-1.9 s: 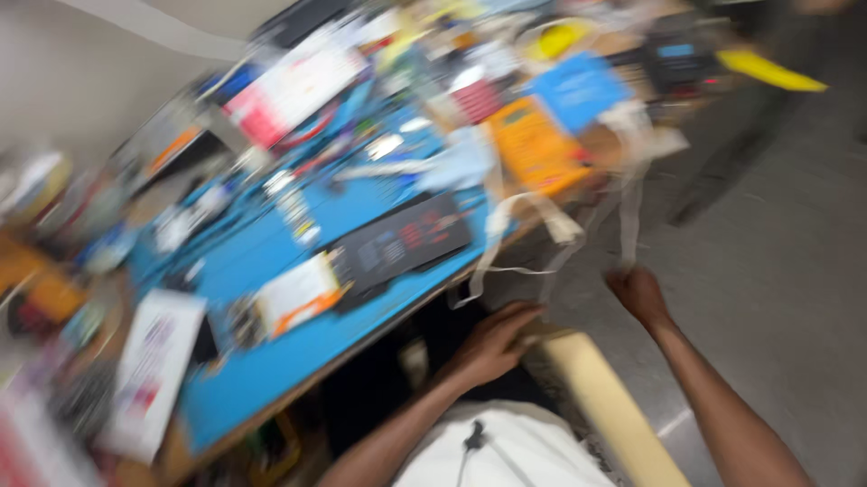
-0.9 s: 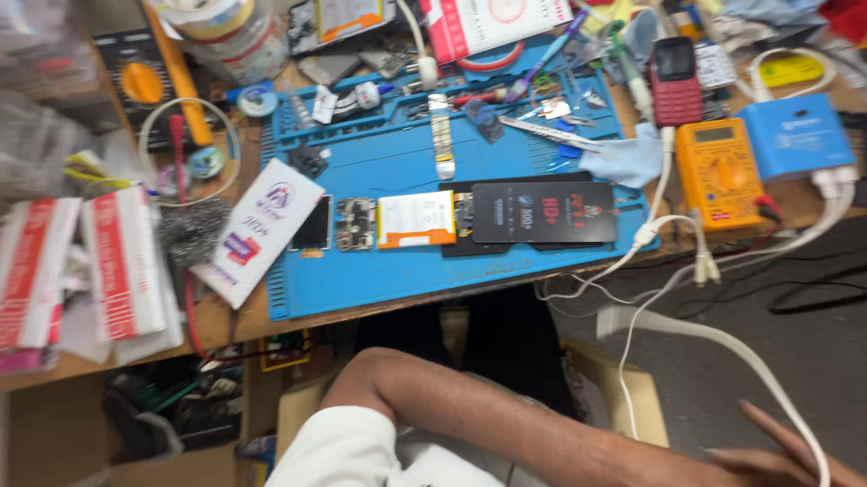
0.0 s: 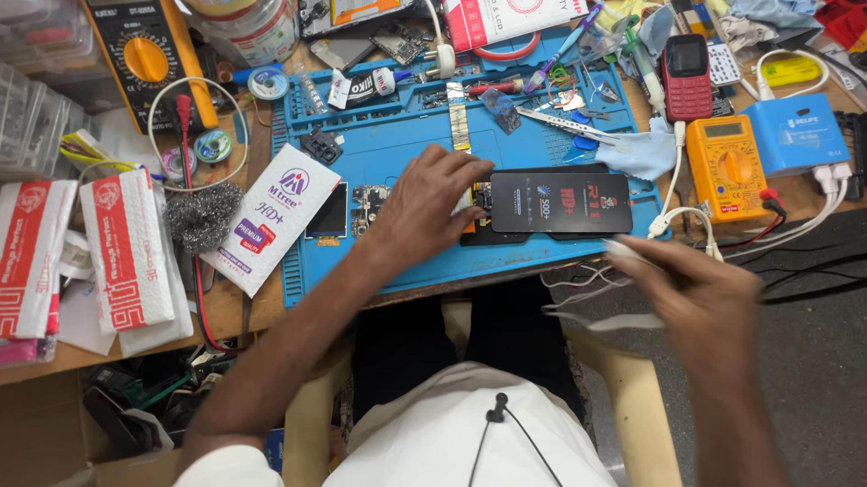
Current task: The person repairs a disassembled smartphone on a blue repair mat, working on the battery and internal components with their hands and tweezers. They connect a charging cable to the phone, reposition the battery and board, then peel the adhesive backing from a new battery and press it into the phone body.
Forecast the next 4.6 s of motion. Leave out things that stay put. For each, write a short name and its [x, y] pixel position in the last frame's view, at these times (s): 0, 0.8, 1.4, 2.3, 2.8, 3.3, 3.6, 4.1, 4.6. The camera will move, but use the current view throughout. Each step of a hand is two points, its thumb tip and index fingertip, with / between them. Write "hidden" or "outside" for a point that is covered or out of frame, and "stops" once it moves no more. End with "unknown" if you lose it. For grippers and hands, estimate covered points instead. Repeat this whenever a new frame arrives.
white charging cable: [626, 321] [518, 200] [516, 200] [518, 199] [509, 201] [575, 232] [574, 246] [729, 162] [701, 171]
white and orange battery with attached boards: [463, 210] [470, 220] [470, 222] [472, 223] [402, 195] [471, 223] [462, 215] [461, 218] [437, 209]
left hand: [484, 218]/[494, 172] [489, 214]/[485, 179] [490, 214]/[486, 178] [492, 217]/[484, 185] [492, 216]/[484, 186] [489, 215]/[478, 187] [483, 216]/[473, 189] [489, 218]/[475, 187] [614, 189]/[668, 150]
right hand: [631, 264]/[633, 239] [510, 206]/[505, 189] [511, 208]/[505, 190] [509, 205]/[506, 189] [502, 206]/[500, 191] [636, 263]/[633, 266] [563, 313]/[562, 308] [750, 184]/[750, 161] [723, 201]/[712, 181]

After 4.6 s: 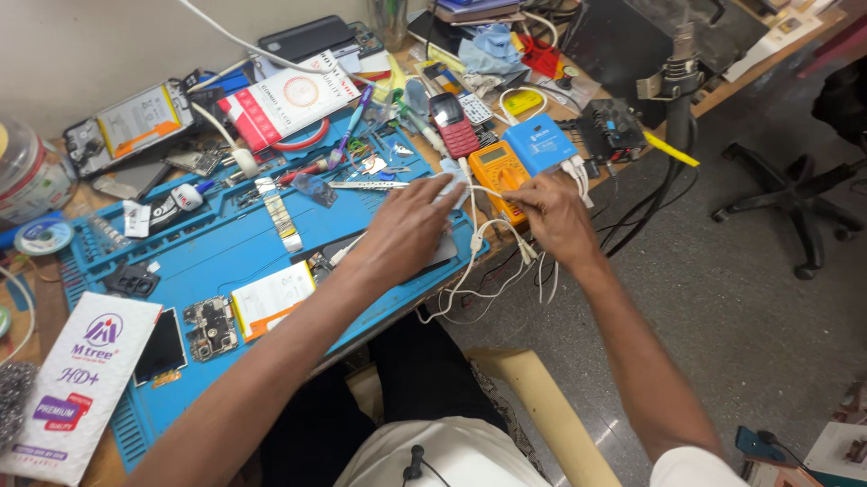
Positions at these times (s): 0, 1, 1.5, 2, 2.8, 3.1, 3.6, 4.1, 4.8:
white charging cable: [485, 191] [385, 218] [381, 223] [486, 191] [385, 218] [379, 223] [409, 194] [379, 222] [366, 257]
small orange multimeter: [499, 176] [541, 201] [575, 290] [557, 295] [541, 208] [499, 186] [505, 181] stops
white and orange battery with attached boards: [275, 300] [275, 300] [275, 300] [275, 300] [275, 300] [275, 300] [275, 300] [290, 290] [280, 293]
left hand: [433, 224]/[457, 183] [469, 188]/[465, 187] [465, 177]/[464, 178] [464, 181]/[460, 181] [467, 188]/[465, 182] [469, 186]/[467, 171] [429, 352]/[430, 321] [307, 315]/[281, 270] [247, 348]/[217, 312]
right hand: [518, 205]/[504, 193] [554, 224]/[571, 187] [594, 319]/[566, 276] [567, 319]/[542, 286] [530, 238]/[558, 190] [495, 217]/[521, 177] [492, 224]/[492, 207] [390, 242]/[365, 228] [394, 259]/[381, 251]

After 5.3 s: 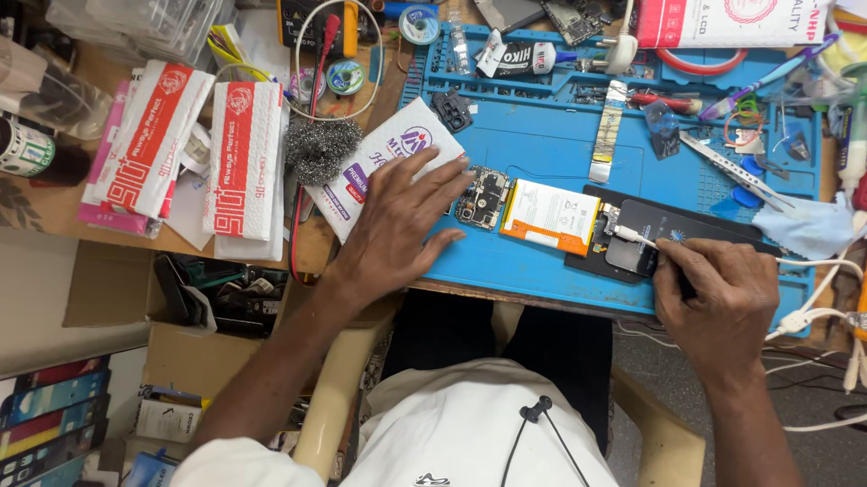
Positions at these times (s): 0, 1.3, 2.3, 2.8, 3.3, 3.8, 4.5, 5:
white charging cable: [643, 241] [647, 242] [744, 216] stops
left hand: [458, 234]/[467, 173] [577, 266]/[615, 222] [579, 280]/[608, 224] [579, 267]/[610, 217] [474, 255]/[488, 210] [476, 261]/[487, 204] [491, 265]/[491, 185] [470, 272]/[475, 206]
right hand: [665, 258]/[667, 247] [663, 260]/[662, 241] [852, 241]/[691, 204] [777, 192]/[641, 191] [637, 288]/[632, 255] [627, 289]/[629, 255] [624, 284]/[631, 253] [628, 280]/[634, 251]

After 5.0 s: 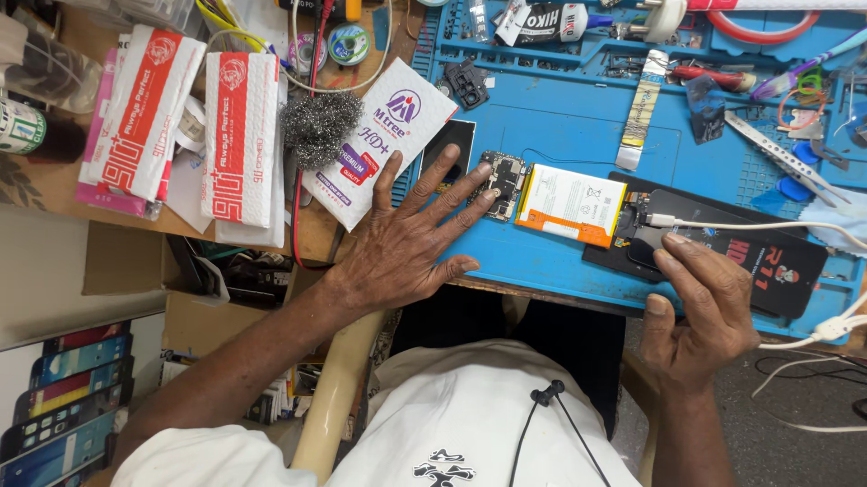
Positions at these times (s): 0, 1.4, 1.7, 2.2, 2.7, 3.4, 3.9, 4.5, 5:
left hand: [479, 266]/[487, 194] [476, 257]/[476, 205] [472, 251]/[474, 185] [479, 243]/[474, 178] [496, 248]/[498, 176] [515, 248]/[517, 160] [514, 255]/[514, 162] [514, 257]/[514, 163] [494, 241]/[496, 161]
right hand: [650, 286]/[659, 253] [653, 286]/[664, 254] [653, 284]/[665, 253] [650, 282]/[662, 258] [649, 283]/[660, 257] [636, 270]/[651, 240] [637, 273]/[650, 243] [641, 276]/[657, 246] [648, 282]/[666, 254]

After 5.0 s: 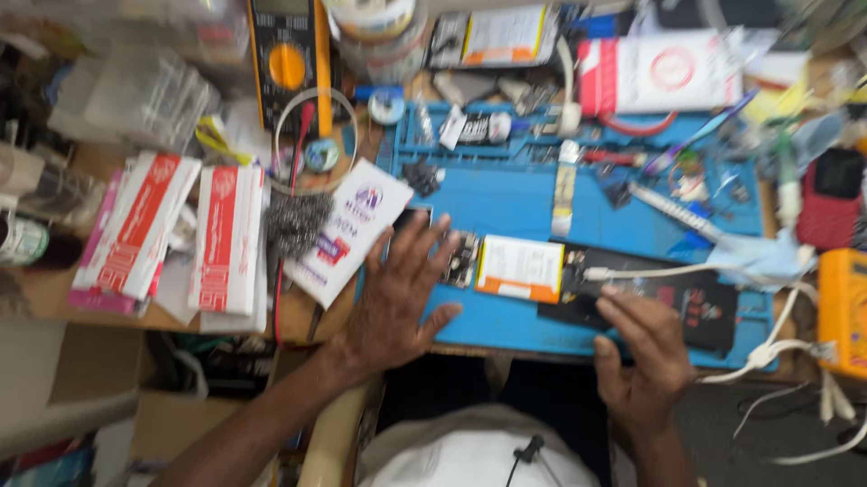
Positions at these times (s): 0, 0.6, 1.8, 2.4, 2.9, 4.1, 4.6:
open phone body with battery: [496, 38] hidden [521, 34] [563, 15] [538, 309] [501, 305] [474, 273]
left hand: [458, 307]/[451, 237] [426, 299]/[435, 265] [503, 75]/outside [529, 70]/outside [522, 337]/[607, 345] [444, 287]/[521, 262] [408, 267]/[479, 226]
right hand: [596, 330]/[605, 304] [597, 330]/[605, 303] [590, 320]/[595, 294] [598, 317]/[601, 291] [641, 317]/[595, 272] [541, 342]/[550, 290] [533, 358]/[549, 312]

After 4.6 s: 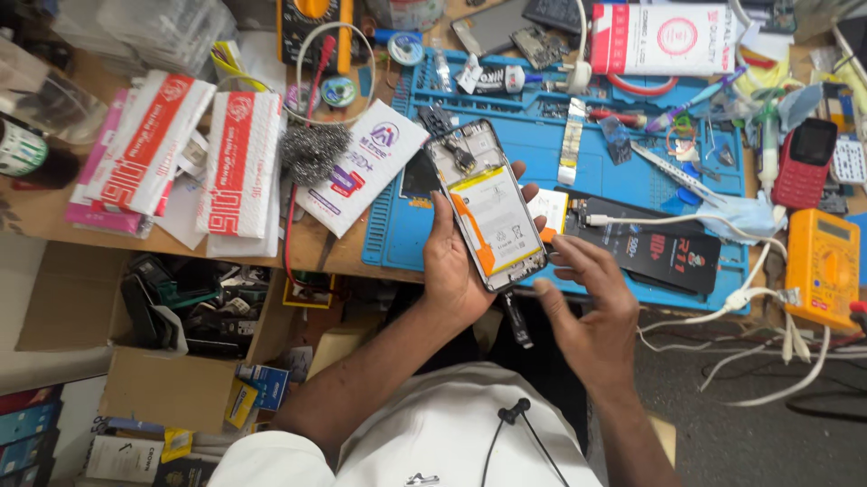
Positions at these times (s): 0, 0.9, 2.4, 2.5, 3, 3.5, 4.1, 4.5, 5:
open phone body with battery: [486, 206] [480, 198] [376, 220] [379, 216] [443, 207] [444, 239] [382, 234] [395, 213] [353, 216]
loose circuit board with metal shields: [539, 47] [539, 47] [532, 42] [530, 39] [493, 122] [429, 212] [364, 210] [365, 192] [348, 212]
left hand: [428, 191]/[495, 159] [431, 196]/[484, 157] [318, 216]/[380, 177] [322, 208]/[385, 172] [387, 189]/[456, 168] [374, 202]/[435, 194] [294, 214]/[356, 194] [302, 191]/[358, 159] [289, 204]/[337, 165]
right hand: [538, 282]/[556, 239] [490, 272]/[532, 210] [536, 49]/[550, 21] [538, 38]/[544, 8] [514, 107]/[507, 63] [522, 209]/[521, 183] [524, 354]/[514, 338] [502, 286]/[501, 276] [498, 283]/[499, 276]

